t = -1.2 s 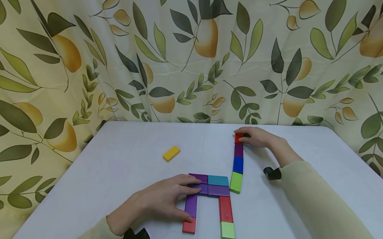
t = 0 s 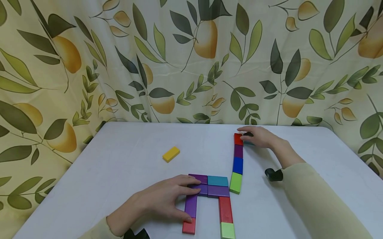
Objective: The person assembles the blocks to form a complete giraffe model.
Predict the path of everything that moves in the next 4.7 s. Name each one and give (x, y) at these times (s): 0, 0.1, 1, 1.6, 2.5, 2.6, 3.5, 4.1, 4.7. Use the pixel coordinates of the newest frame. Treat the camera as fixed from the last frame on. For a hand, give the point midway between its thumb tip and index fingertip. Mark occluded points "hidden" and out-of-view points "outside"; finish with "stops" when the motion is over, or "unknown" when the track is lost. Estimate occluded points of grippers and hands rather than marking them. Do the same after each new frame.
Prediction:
small dark purple block: (247, 135) (247, 135) (249, 134) (249, 131) (240, 130) stops
right hand: (245, 134) (246, 134) (251, 134) (252, 132) (245, 130) (245, 130) (243, 132) (248, 130) (261, 134)

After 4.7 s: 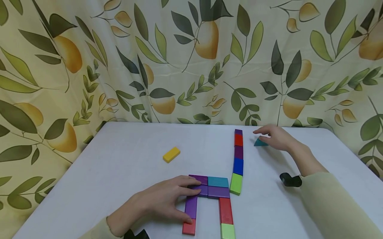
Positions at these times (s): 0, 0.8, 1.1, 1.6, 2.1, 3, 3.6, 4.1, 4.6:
teal triangular block: (260, 142) (259, 141) (259, 140) (257, 139) (253, 136) (251, 134) stops
right hand: (262, 135) (265, 139) (265, 138) (265, 138) (260, 134) (257, 132) stops

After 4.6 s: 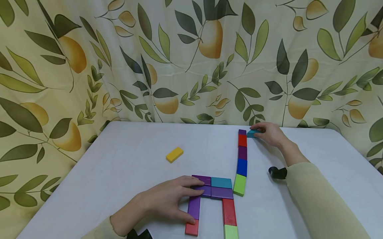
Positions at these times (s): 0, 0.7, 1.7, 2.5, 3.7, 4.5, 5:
right hand: (259, 132) (261, 130) (243, 162) (228, 202) stops

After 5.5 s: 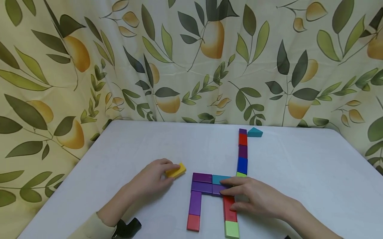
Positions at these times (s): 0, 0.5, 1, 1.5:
yellow rectangular block: (176, 171) (179, 181) (181, 183) hidden
left hand: (184, 173) (187, 184) (189, 186) unknown

